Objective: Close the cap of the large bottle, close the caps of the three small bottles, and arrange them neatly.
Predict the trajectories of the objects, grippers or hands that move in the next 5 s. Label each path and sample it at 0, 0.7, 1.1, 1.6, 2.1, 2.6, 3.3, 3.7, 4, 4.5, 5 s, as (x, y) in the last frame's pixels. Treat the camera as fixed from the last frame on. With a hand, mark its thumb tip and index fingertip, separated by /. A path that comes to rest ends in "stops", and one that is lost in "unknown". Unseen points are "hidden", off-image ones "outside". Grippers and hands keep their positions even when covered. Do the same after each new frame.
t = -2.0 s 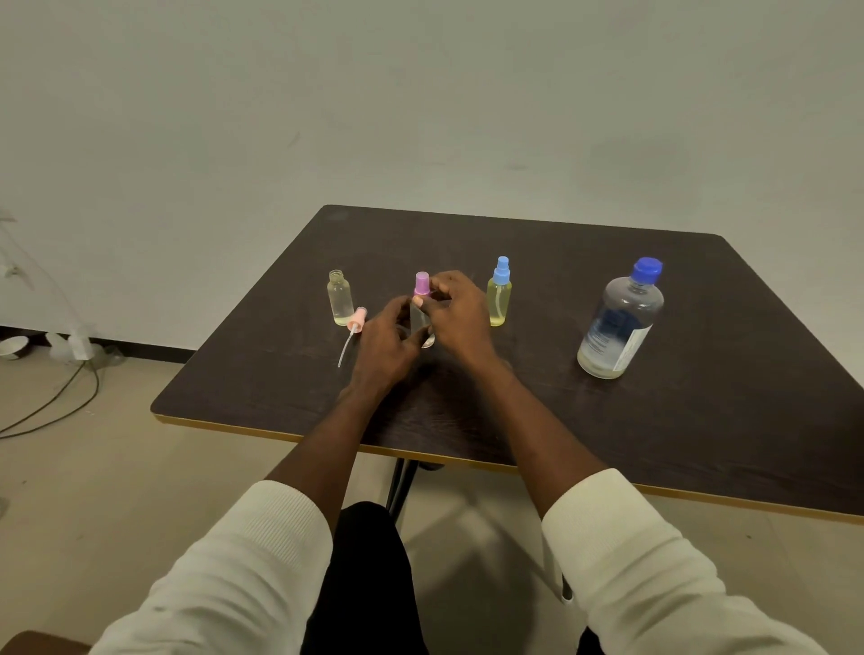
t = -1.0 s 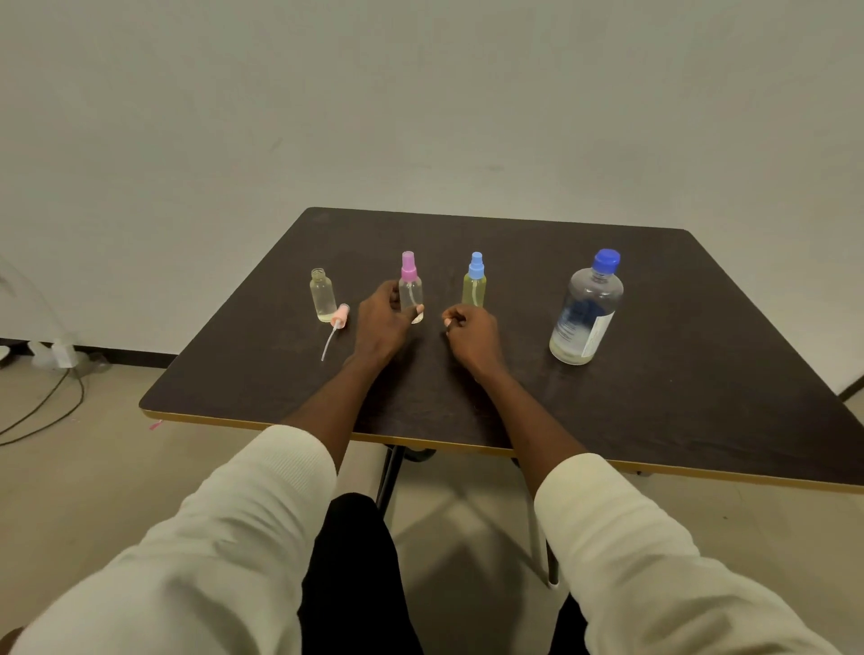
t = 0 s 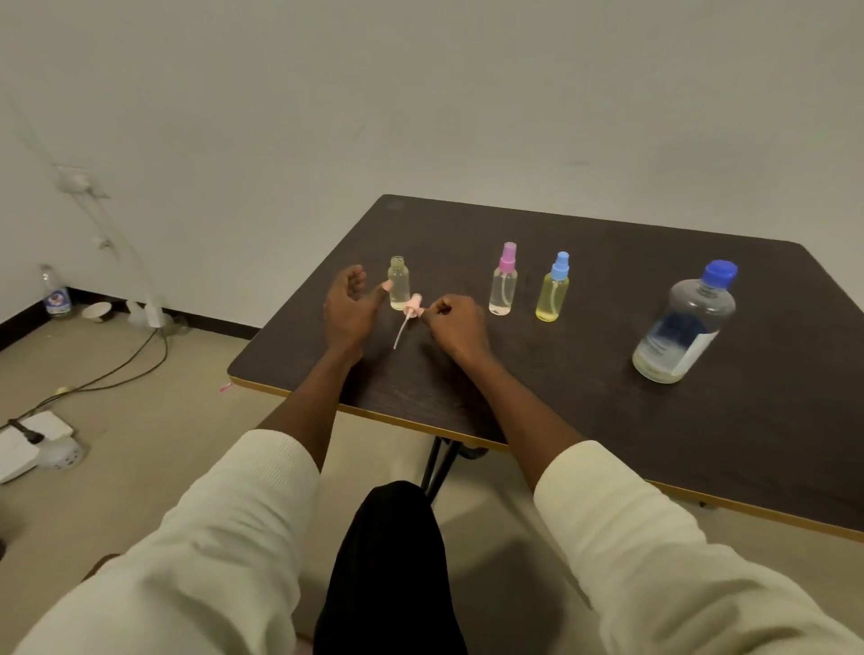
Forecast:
small clear bottle: (398, 284) (396, 281) (405, 291) (457, 314) stops
pink spray cap with tube: (413, 307) (414, 296) (450, 273) (482, 225) (465, 254) (460, 282) stops
left hand: (388, 284)/(362, 271) (407, 292)/(395, 276) (412, 301)/(398, 284) (464, 324)/(451, 305) (464, 324)/(455, 304) (464, 323)/(453, 305) (460, 321)/(456, 312) (461, 322)/(455, 305) stops
right hand: (423, 312)/(426, 321) (410, 292)/(424, 307) (451, 276)/(449, 269) (479, 232)/(482, 223) (471, 264)/(463, 255) (464, 289)/(458, 277) (439, 301)/(461, 285) (454, 304)/(471, 299) (461, 296)/(459, 290) (447, 296)/(465, 288) (459, 295)/(456, 285)

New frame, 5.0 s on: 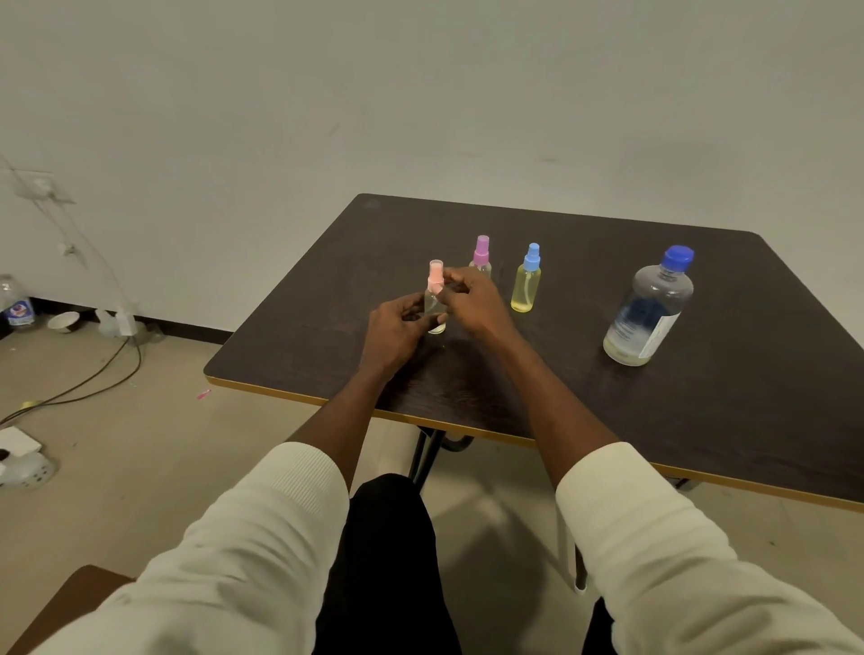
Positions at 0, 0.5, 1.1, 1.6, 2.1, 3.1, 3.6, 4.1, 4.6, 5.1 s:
large clear bottle with blue cap: (649, 309) (649, 309) (649, 309) (649, 309) (649, 309) (697, 277) (753, 228) (752, 204) stops
left hand: (440, 314)/(433, 297) (440, 313)/(431, 296) (437, 315)/(430, 296) (438, 315)/(431, 297) (464, 309)/(458, 319) (626, 304)/(626, 303) (690, 275)/(673, 256) (692, 270)/(679, 272) (686, 262)/(673, 270) (633, 288)/(635, 296)
right hand: (436, 287)/(433, 278) (438, 285)/(433, 276) (433, 288)/(436, 281) (433, 290)/(443, 276) (526, 320)/(524, 320) (662, 305)/(697, 294) (726, 251)/(752, 243) (724, 228)/(749, 224) (707, 287)/(743, 268) (646, 322)/(680, 300)

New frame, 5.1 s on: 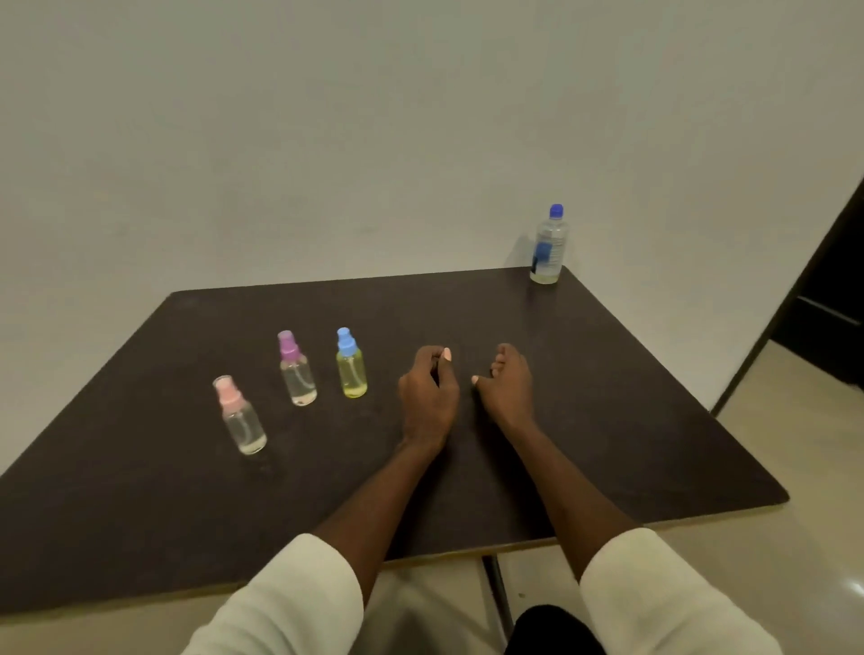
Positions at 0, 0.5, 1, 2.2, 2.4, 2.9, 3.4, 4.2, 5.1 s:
small clear bottle: (243, 425) (243, 425) (250, 423) (257, 346) (291, 312) (324, 273) stops
pink spray cap with tube: (228, 393) (228, 393) (237, 394) (240, 319) (279, 287) (319, 251) stops
small yellow spray bottle with blue cap: (351, 365) (351, 365) (351, 365) (341, 328) (343, 302) (348, 266) stops
left hand: (443, 354)/(448, 362) (239, 433)/(209, 426) (260, 428)/(241, 413) (267, 350)/(260, 337) (297, 317)/(287, 305) (327, 279)/(323, 268) (332, 275)/(324, 271) (282, 334)/(286, 333) (305, 382)/(290, 369)
right hand: (474, 379)/(499, 348) (338, 429)/(357, 405) (343, 415)/(376, 383) (342, 350)/(340, 339) (348, 322)/(346, 318) (352, 284)/(352, 280) (349, 279)/(353, 272) (349, 338)/(363, 317) (341, 383)/(344, 389)

